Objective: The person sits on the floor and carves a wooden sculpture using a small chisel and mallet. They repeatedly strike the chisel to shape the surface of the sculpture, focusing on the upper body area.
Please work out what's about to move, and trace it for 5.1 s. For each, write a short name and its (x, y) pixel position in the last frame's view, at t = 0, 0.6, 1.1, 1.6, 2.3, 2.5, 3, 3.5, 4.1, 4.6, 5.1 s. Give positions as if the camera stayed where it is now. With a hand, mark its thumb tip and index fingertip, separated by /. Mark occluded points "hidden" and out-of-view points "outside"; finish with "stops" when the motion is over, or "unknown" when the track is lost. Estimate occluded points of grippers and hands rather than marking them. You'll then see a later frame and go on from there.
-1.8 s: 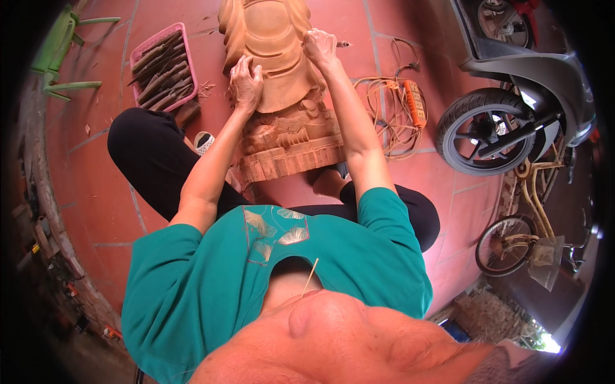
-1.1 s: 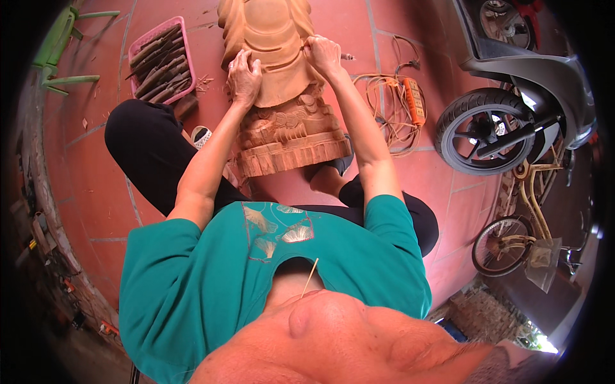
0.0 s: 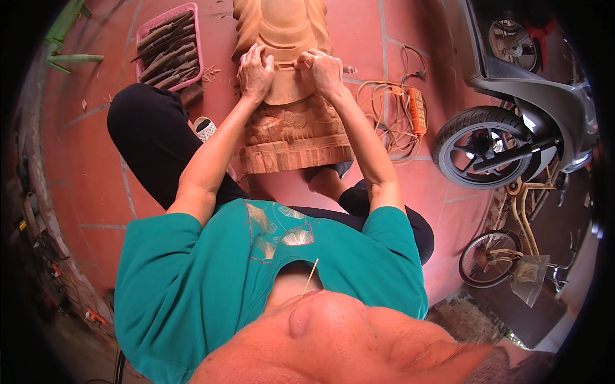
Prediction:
small metal carving chisel: (325, 67) (316, 67) (334, 69) (348, 70) (337, 64) (338, 73) (337, 72) (338, 70) (334, 67) (329, 66) (329, 62)
right hand: (299, 63)/(301, 63) (296, 67)/(296, 66) (313, 63)/(317, 62) (333, 62)/(335, 64) (317, 55)/(322, 56) (319, 60)/(322, 60) (318, 59)/(321, 60) (317, 61)/(321, 60) (313, 55)/(318, 55) (312, 54)/(312, 55) (311, 48)/(313, 48)

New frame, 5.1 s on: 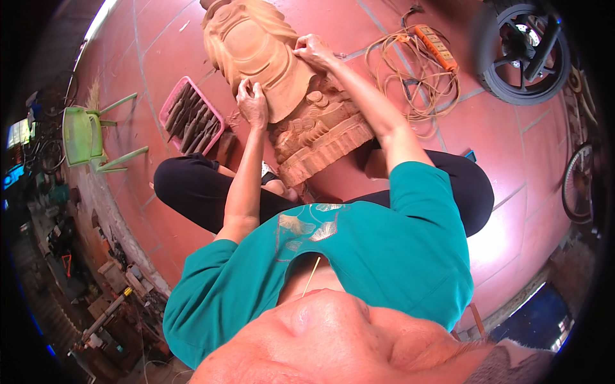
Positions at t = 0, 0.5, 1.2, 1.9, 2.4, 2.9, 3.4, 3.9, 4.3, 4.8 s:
right hand: (293, 52)/(296, 51) (293, 51)/(296, 51) (298, 56)/(298, 56) (298, 55)/(297, 54) (290, 47)/(294, 47) (294, 49)/(296, 48) (288, 46)/(295, 46) (301, 52)/(302, 51) (305, 62)/(305, 61) (307, 60)/(305, 60)

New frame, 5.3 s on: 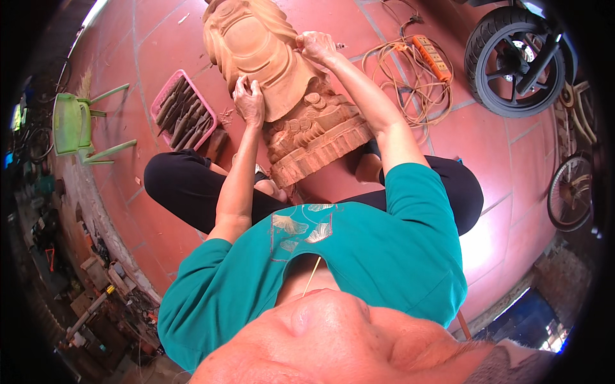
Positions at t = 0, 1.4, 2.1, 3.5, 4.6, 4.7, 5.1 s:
small metal carving chisel: (320, 43) (320, 55) (317, 57) (318, 53) (326, 57) (337, 64) (318, 53)
right hand: (296, 50)/(300, 48) (301, 64)/(304, 62) (296, 55)/(301, 54) (297, 52)/(304, 50) (315, 57)/(318, 56) (319, 59)/(323, 59) (300, 52)/(303, 52)

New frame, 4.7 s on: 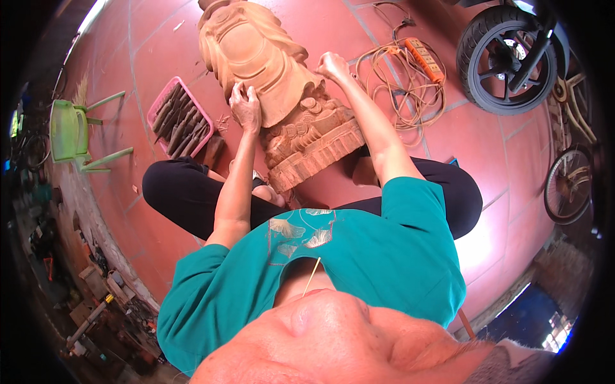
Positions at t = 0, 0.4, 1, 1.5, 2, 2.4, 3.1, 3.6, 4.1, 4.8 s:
small metal carving chisel: (332, 67) (314, 56) (319, 66) (322, 65) (351, 38) (412, 45) (339, 73) (326, 61) (325, 65) (336, 83)
right hand: (315, 63)/(319, 62) (296, 56)/(299, 55) (300, 63)/(302, 61) (300, 67)/(304, 64) (331, 54)/(334, 46) (389, 44)/(396, 40) (314, 78)/(320, 73) (309, 74)/(311, 71) (308, 69)/(310, 69) (315, 78)/(319, 78)

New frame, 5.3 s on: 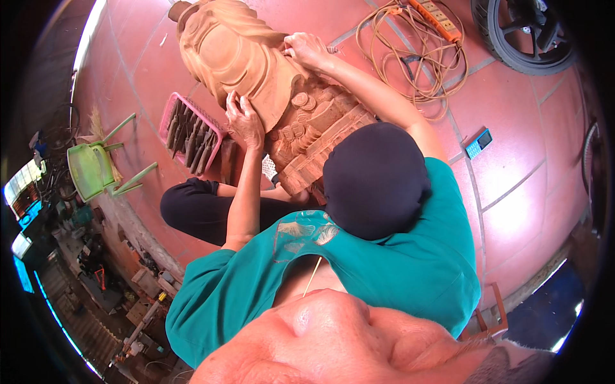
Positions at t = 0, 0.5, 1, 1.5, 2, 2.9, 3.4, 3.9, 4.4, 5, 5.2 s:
small metal carving chisel: (310, 50) (309, 47) (311, 47) (316, 49) (324, 55) (315, 51) (311, 52) (312, 50) (321, 50) (309, 45) (324, 51)
right hand: (288, 51)/(289, 49) (285, 49)/(288, 48) (289, 51)/(293, 48) (291, 55)/(296, 53) (299, 61)/(302, 60) (290, 59)/(298, 56) (290, 59)/(297, 56) (286, 55)/(292, 53) (300, 63)/(302, 58) (289, 49)/(288, 49) (301, 62)/(302, 59)

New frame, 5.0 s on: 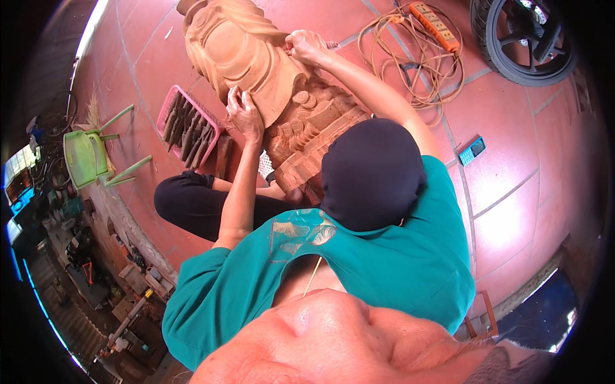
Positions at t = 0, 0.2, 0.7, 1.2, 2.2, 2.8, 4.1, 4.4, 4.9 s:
small metal carving chisel: (311, 46) (326, 53) (319, 52) (316, 47) (341, 84) (334, 83) (349, 52) (334, 56) (323, 56)
right hand: (292, 49)/(291, 49) (302, 62)/(304, 60) (297, 57)/(299, 56) (293, 54)/(295, 52) (321, 83)/(318, 82) (313, 82)/(314, 78) (333, 56)/(341, 49) (325, 63)/(322, 58) (311, 69)/(307, 67)

